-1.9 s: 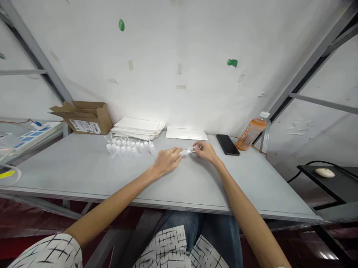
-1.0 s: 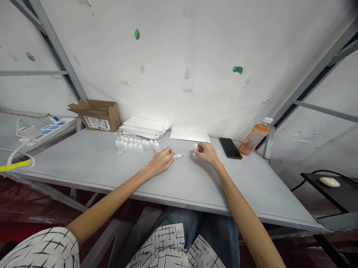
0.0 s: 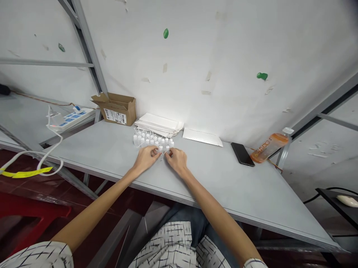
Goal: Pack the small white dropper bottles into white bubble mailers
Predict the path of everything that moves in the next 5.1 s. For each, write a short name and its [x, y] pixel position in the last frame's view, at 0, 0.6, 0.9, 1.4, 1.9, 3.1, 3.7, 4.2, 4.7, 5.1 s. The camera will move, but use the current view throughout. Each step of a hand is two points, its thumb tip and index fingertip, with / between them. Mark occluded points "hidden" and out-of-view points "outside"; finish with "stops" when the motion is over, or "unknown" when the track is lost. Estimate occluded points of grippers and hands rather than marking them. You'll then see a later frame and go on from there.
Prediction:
white bubble mailer: [202, 136] [202, 136] [202, 136] [202, 136] [202, 136] [206, 146] [216, 155] [215, 154] [214, 156] [211, 155]
left hand: [161, 152]/[159, 152] [161, 150]/[158, 154] [161, 150]/[158, 155] [171, 139]/[165, 148] [197, 144]/[191, 150] [194, 147]/[201, 138] [195, 153]/[205, 144] [197, 156]/[202, 147] [201, 160]/[203, 148] [199, 156]/[201, 146]
right hand: [167, 153]/[168, 155] [167, 154]/[169, 156] [166, 152]/[166, 154] [178, 155]/[176, 156] [214, 146]/[212, 142] [216, 143]/[217, 147] [228, 140]/[225, 149] [227, 143]/[225, 150] [229, 143]/[225, 150] [225, 146]/[222, 153]

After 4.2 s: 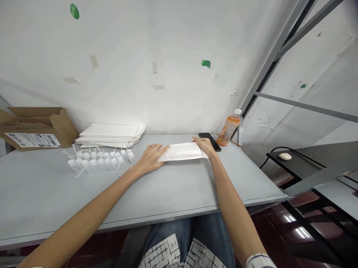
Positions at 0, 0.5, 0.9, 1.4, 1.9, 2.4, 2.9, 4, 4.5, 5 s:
white bubble mailer: [183, 152] [183, 153] [180, 153] [169, 142] [166, 139] [163, 141] [141, 124] [112, 129] stops
small white dropper bottle: hidden hidden hidden hidden hidden hidden [179, 149] [170, 154] [165, 158] [162, 152]
small white dropper bottle: hidden hidden hidden hidden hidden hidden [184, 149] [174, 153] [170, 154] [175, 148]
left hand: [166, 159]/[169, 147] [170, 163]/[170, 149] [166, 159]/[167, 148] [159, 141]/[154, 133] [156, 139]/[151, 130] [152, 138]/[149, 131] [131, 125]/[129, 118] [162, 146]/[165, 141] [168, 158]/[170, 155] [166, 155]/[166, 152]
right hand: [192, 136]/[192, 144] [194, 136]/[193, 144] [192, 139]/[191, 147] [188, 139]/[186, 146] [184, 142]/[184, 150] [179, 154]/[180, 149] [180, 153]/[182, 150] [172, 158]/[175, 156] [169, 160]/[171, 157] [172, 150]/[171, 139]

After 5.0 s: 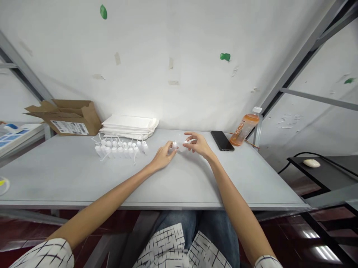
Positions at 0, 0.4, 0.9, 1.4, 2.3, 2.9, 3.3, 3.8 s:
small white dropper bottle: [174, 146] [170, 148] [168, 148] [161, 146] [146, 146] stops
small white dropper bottle: [187, 143] [180, 147] [174, 149] [167, 147] [153, 146] stops
left hand: [177, 149]/[177, 147] [173, 153]/[171, 153] [170, 154]/[165, 149] [143, 127]/[141, 139] [138, 127]/[138, 141] [166, 148]/[156, 159] [180, 155]/[172, 163] [179, 152]/[172, 157]
right hand: [183, 145]/[183, 134] [178, 150]/[179, 149] [169, 152]/[170, 151] [163, 149]/[165, 148] [149, 149]/[151, 148] [166, 152]/[166, 143] [195, 147]/[198, 152] [197, 145]/[198, 151]

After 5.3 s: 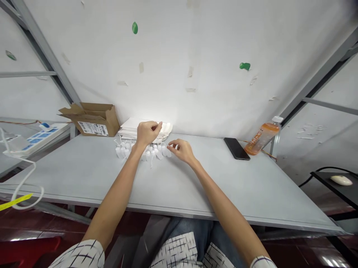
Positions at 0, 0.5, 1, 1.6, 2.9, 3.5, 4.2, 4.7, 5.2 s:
small white dropper bottle: [169, 152] [183, 152] [195, 153] [190, 151] [188, 150] [188, 154] stops
left hand: [161, 123]/[155, 134] [175, 131]/[172, 139] [190, 153]/[189, 149] [191, 153]/[188, 154] [190, 149]/[188, 154] [192, 155]/[193, 153] [192, 156]/[192, 157] stops
right hand: [168, 146]/[168, 146] [182, 144]/[183, 147] [198, 145]/[198, 148] [192, 148]/[193, 150] [193, 148]/[195, 150] [192, 149]/[194, 155] stops

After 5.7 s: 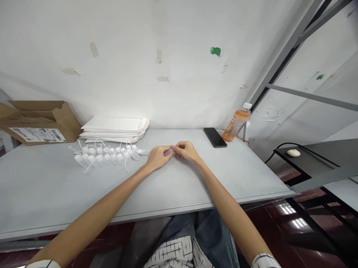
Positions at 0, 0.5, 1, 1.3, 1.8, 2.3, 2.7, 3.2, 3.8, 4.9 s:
left hand: [174, 151]/[174, 152] [173, 149]/[172, 145] [173, 149]/[173, 152] [174, 147]/[172, 154] [171, 143]/[170, 152] [172, 150]/[173, 146] [172, 143]/[167, 154] [172, 150]/[173, 145] [171, 143]/[168, 151] [174, 150]/[174, 147]
right hand: [169, 146]/[175, 152] [172, 142]/[176, 149] [172, 143]/[177, 150] [171, 144]/[177, 150] [171, 147]/[173, 147] [172, 146]/[174, 148] [172, 147]/[173, 146] [173, 145]/[174, 149] [182, 142]/[183, 140] [175, 146]/[176, 148]

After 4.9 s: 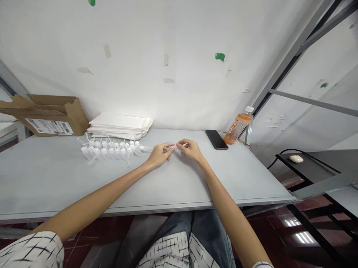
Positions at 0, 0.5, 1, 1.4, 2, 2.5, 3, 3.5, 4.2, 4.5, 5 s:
small white dropper bottle: [171, 147] [175, 149] [179, 149] [178, 148] [175, 146] [174, 147] [173, 147] [176, 148] stops
left hand: [175, 148]/[175, 146] [176, 149]/[178, 147] [180, 149]/[181, 149] [180, 148]/[178, 151] [174, 144]/[170, 150] [176, 144]/[169, 152] [176, 145]/[170, 154] [177, 146]/[176, 151] [178, 148]/[178, 148] stops
right hand: [177, 144]/[177, 147] [181, 146]/[179, 148] [184, 147]/[182, 148] [184, 146]/[181, 147] [183, 148]/[177, 145] [179, 146]/[175, 148] [177, 145]/[175, 146] [179, 144]/[178, 145] [199, 138]/[201, 136] [198, 143]/[199, 143] [196, 145]/[196, 145]

